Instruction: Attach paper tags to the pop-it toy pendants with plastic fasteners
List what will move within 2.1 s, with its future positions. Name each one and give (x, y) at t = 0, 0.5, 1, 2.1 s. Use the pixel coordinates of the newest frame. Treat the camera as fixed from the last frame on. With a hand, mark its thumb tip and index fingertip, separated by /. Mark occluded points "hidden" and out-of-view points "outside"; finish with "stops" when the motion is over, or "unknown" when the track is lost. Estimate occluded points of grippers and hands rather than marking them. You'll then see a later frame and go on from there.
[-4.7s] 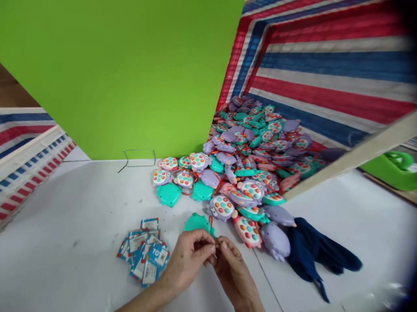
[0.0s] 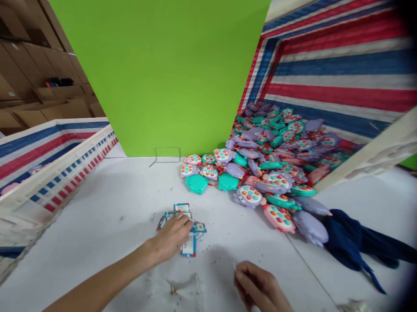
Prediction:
blue paper tag: (198, 228) (201, 225) (201, 218) (238, 247)
left hand: (189, 236)/(194, 233) (199, 232)/(201, 222) (199, 218)/(202, 222) (242, 253)/(242, 252)

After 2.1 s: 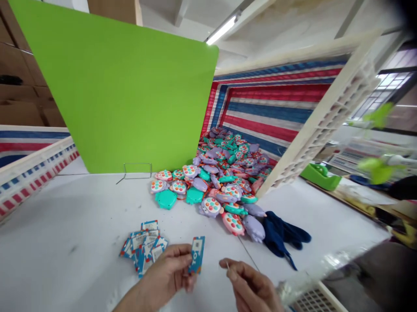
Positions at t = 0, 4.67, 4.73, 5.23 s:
purple pop-it toy pendant: (158, 185) (176, 186) (179, 195) (194, 208)
blue paper tag: (197, 255) (190, 218) (193, 220) (199, 236)
left hand: (197, 257)/(199, 258) (178, 180)/(177, 188) (181, 186)/(180, 193) (195, 217)/(197, 225)

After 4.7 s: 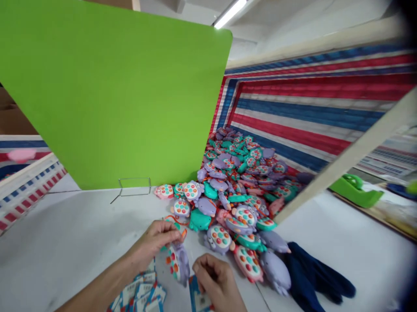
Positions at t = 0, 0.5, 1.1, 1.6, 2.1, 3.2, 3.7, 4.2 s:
purple pop-it toy pendant: (178, 263) (199, 276) (208, 294) (207, 292) (211, 291) (219, 301) (218, 306) hidden
blue paper tag: (199, 295) outside (220, 303) (217, 299) (221, 307) outside outside hidden
thin clear plastic fastener: hidden hidden hidden (262, 297) (254, 287) (227, 288) (227, 292) (226, 310)
left hand: (182, 233)/(181, 241) (202, 286)/(205, 296) (215, 280)/(212, 297) (214, 282)/(209, 298) (220, 289)/(217, 307) (230, 292)/(236, 309) (227, 293)/(232, 310) (223, 304)/outside
right hand: (193, 264)/(197, 282) (202, 277)/(202, 292) (230, 292)/(221, 284) outside unknown

